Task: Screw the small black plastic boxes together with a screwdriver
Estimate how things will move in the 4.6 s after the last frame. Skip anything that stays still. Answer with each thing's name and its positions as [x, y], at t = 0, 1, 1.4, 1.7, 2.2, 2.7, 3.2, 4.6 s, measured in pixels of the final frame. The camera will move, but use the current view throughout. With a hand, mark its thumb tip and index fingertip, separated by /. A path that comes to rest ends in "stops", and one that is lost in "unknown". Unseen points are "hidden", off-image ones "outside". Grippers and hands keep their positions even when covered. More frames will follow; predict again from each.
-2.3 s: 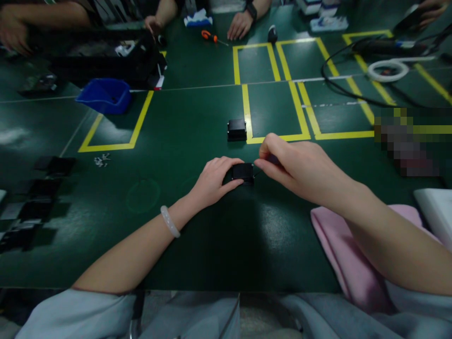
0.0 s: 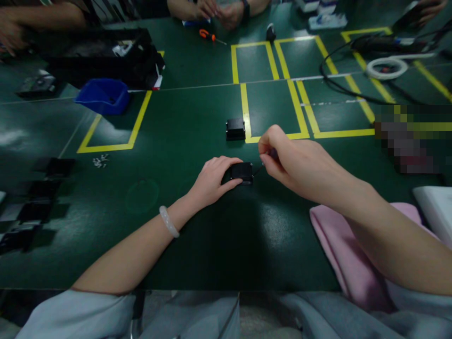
right hand: [264, 157]/[260, 150] [265, 158]/[259, 151] [267, 161]/[260, 155] [259, 161]/[260, 158] [264, 160]/[260, 154] [265, 161]/[261, 155] [262, 159]/[258, 152] [254, 161]/[259, 159]

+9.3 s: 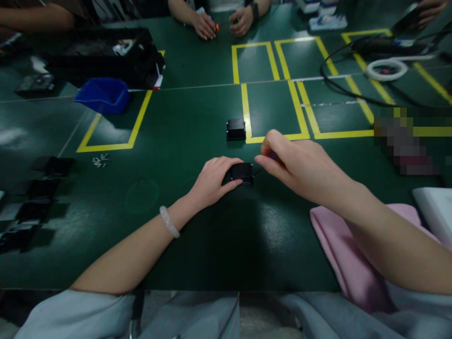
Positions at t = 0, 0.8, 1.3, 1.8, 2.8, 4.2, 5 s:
small dark-handled screwdriver: [271, 158] [272, 158] [272, 159] [272, 158] [272, 157] [272, 157] [260, 154]
right hand: [260, 158]/[263, 156] [262, 158]/[263, 156] [260, 159]/[264, 157] [260, 158]/[263, 158] [263, 158]/[262, 154] [263, 157]/[262, 152] [249, 150]/[251, 153]

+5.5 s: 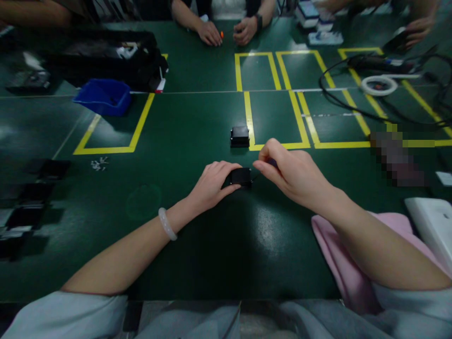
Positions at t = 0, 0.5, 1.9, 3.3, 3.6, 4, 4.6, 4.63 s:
right hand: [255, 163]/[261, 163] [256, 165]/[261, 164] [262, 167]/[262, 164] [259, 169]/[262, 166] [265, 167]/[263, 160] [265, 166]/[262, 158] [259, 169]/[264, 168] [260, 169]/[263, 167]

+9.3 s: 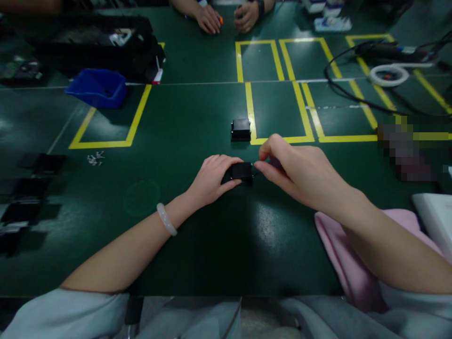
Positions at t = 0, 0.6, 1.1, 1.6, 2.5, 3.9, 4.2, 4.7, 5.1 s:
right hand: [259, 163]/[263, 160] [264, 161]/[262, 156] [265, 163]/[261, 155] [265, 163]/[261, 153] [265, 162]/[261, 153] [260, 162]/[262, 159] [262, 161]/[262, 158] [263, 161]/[262, 154] [267, 158]/[263, 150]

